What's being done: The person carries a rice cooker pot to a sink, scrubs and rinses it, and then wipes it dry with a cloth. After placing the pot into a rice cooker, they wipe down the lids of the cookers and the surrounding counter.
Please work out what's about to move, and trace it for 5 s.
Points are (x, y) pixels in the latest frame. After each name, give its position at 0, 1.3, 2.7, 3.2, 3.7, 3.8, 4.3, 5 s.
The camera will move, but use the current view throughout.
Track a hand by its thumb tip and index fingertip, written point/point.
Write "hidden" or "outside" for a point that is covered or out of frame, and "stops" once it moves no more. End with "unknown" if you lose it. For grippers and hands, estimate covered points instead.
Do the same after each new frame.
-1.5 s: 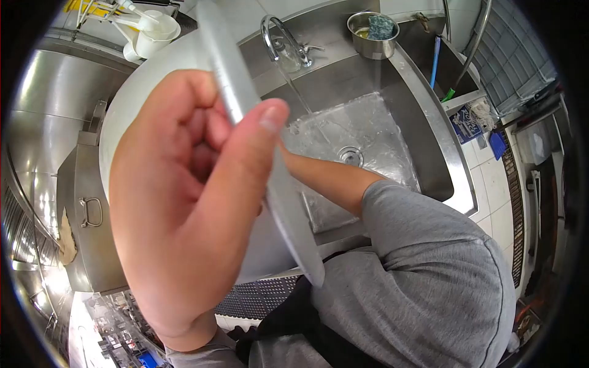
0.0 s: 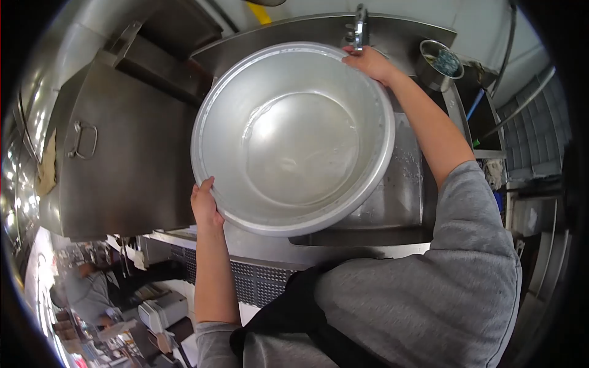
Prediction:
large aluminum rice cooker pot: (294, 140) (292, 144) (277, 119) (236, 132) (245, 122) (245, 122) (245, 122) (231, 154)
left hand: (211, 178)/(209, 175) (206, 161)/(205, 159) (214, 169)/(210, 165) (191, 206)/(199, 192) (354, 77)/(353, 80) (365, 68)/(371, 73) (404, 151)/(408, 136) (244, 223)/(236, 221)
right hand: (342, 62)/(343, 57) (345, 63)/(350, 58) (341, 47)/(341, 48) (373, 56)/(368, 52) (348, 101)/(340, 108) (368, 92)/(360, 90) (377, 49)/(377, 53) (364, 91)/(364, 97)

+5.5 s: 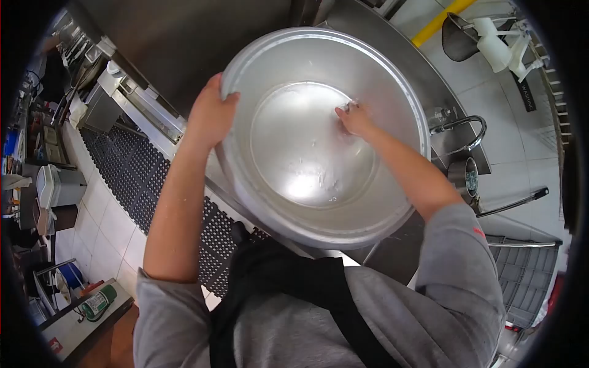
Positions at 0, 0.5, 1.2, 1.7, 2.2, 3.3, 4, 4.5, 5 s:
large aluminum rice cooker pot: (322, 140) (324, 136) (325, 139) (333, 141) (334, 136) (405, 129) (406, 159) (338, 232) (97, 231)
left hand: (233, 93)/(218, 72) (233, 94)/(218, 76) (236, 93)/(225, 77) (242, 94)/(232, 76) (244, 92)/(233, 77) (474, 202)/(505, 155) (350, 341)/(407, 366) outside (83, 351)/(77, 356)
right hand: (334, 112)/(337, 112) (334, 103)/(334, 100) (291, 148)/(294, 124) (352, 209)/(352, 192) (355, 123)/(350, 112) (393, 177)/(387, 173) (385, 194)/(380, 188) (328, 251)/(321, 242) (177, 244)/(175, 238)

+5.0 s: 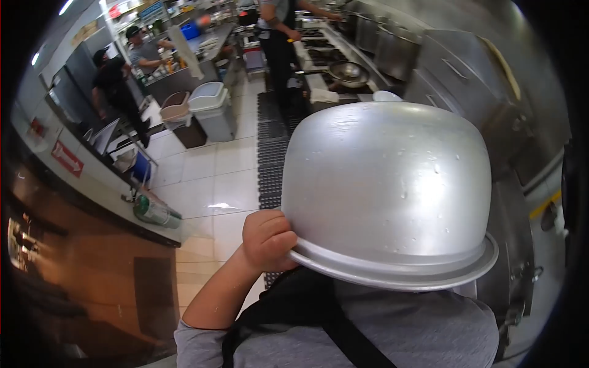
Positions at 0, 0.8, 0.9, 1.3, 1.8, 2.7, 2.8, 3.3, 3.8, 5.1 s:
large aluminum rice cooker pot: (387, 193) (221, 102) (209, 100) (173, 82) (137, 91) (113, 88) (113, 87) (112, 88) (122, 80) (147, 54)
left hand: (305, 247)/(289, 240) (170, 127)/(165, 129) (163, 127)/(157, 129) (137, 106)/(133, 108) (115, 107)/(113, 108) (98, 100)/(97, 101) (98, 98)/(97, 99) (100, 100)/(100, 101) (110, 89)/(109, 89) (139, 57)/(139, 55)
right hand: (401, 251)/(394, 248) (273, 109)/(267, 112) (257, 105)/(252, 108) (211, 87)/(213, 91) (166, 86)/(168, 88) (135, 84)/(138, 81) (134, 83)/(137, 80) (128, 79)/(129, 77) (135, 74)/(138, 72) (152, 57)/(155, 57)

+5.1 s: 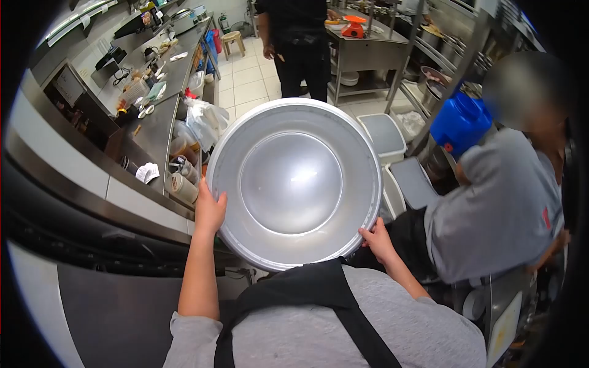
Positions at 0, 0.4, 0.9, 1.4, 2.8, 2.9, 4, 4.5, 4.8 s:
large aluminum rice cooker pot: (294, 184) (273, 113) (259, 68) (232, 54) (178, 59) (178, 60) (181, 32) (179, 37) (192, 27)
white cloth with red print: (179, 56) (179, 56) (179, 56) (179, 56) (179, 56) (177, 55) (183, 35) (209, 41) (214, 42)
left hand: (222, 192)/(207, 177) (220, 138)/(206, 131) (222, 87)/(211, 84) (204, 73)/(195, 73) (182, 62)/(176, 59) (182, 62)/(179, 59) (170, 34)/(170, 34) (164, 26)/(164, 29) (174, 18)/(174, 21)
right hand: (360, 228)/(367, 221) (339, 132)/(343, 128) (307, 79)/(312, 79) (270, 54)/(272, 54) (184, 46)/(186, 50) (179, 50)/(180, 53) (184, 29)/(183, 29) (196, 29)/(193, 33) (201, 42)/(195, 44)

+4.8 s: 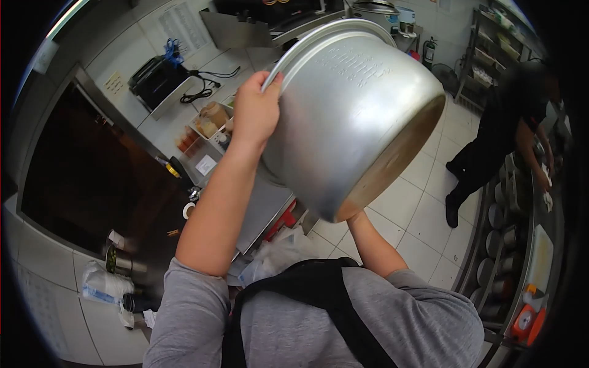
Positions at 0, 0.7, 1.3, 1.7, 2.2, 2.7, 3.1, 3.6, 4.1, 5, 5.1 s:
large aluminum rice cooker pot: (350, 120) (430, 116) (448, 132) (431, 141) (430, 114) (416, 95) (414, 73) (406, 47) (425, 35) (438, 18) (434, 12)
white cloth with red print: (391, 161) (405, 183) (467, 85) (455, 185) (451, 171) (434, 167) (455, 132) (467, 91) (443, 30) (450, 11) (447, 4)
left hand: (281, 74)/(283, 81) (441, 85)/(429, 73) (466, 110)/(462, 94) (445, 120)/(440, 104) (452, 96)/(442, 86) (422, 70)/(415, 62) (414, 45)/(410, 38) (410, 19)/(408, 14) (420, 12)/(423, 7) (392, 45)/(384, 40) (392, 45)/(383, 40)
right hand: (356, 168)/(340, 160) (435, 174)/(428, 163) (482, 106)/(478, 96) (469, 195)/(480, 174) (466, 189)/(477, 173) (446, 146)/(439, 145) (466, 125)/(461, 117) (477, 81)/(470, 77) (441, 23)/(442, 23) (445, 10)/(447, 9) (442, 3)/(444, 2)

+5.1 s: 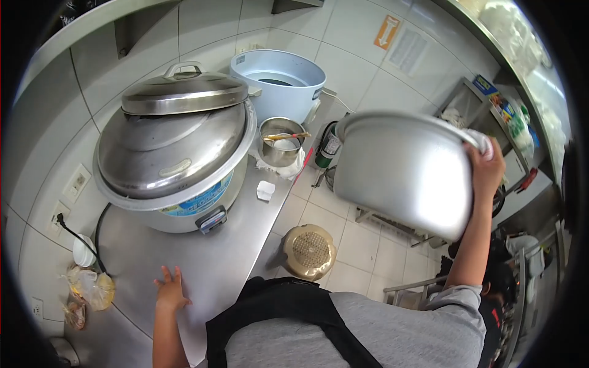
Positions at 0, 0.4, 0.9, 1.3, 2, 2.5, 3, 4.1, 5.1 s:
large aluminum rice cooker pot: (407, 173) (363, 44) (292, 40) (282, 62) (281, 71) (281, 71) (281, 71) hidden hidden
white cloth with red print: (479, 143) (432, 5) outside (311, 35) (231, 52) (194, 51) hidden (256, 59) (198, 44)
small flat steel lid: (185, 91) (185, 91) (185, 91) (185, 91) (185, 91) (200, 91) (342, 39) (294, 65) (294, 65)
large domed steel lid: (171, 147) (171, 147) (171, 147) (171, 147) (171, 147) (171, 147) (171, 147) (171, 147) (185, 100)
left hand: (192, 305)/(175, 268) (193, 296)/(177, 256) (197, 289)/(179, 251) (229, 281)/(213, 268) (252, 270)/(233, 268) (252, 273)/(233, 271) (252, 272)/(230, 269) (251, 268)/(232, 271) (228, 273)/(220, 274)
right hand: (469, 143)/(479, 139) (415, 1)/outside (312, 2)/outside (306, 39)/(312, 31) (240, 37)/(237, 34) (209, 52)/(208, 43) (340, 51)/(335, 49) (263, 42)/(254, 50) (188, 48)/(191, 41)

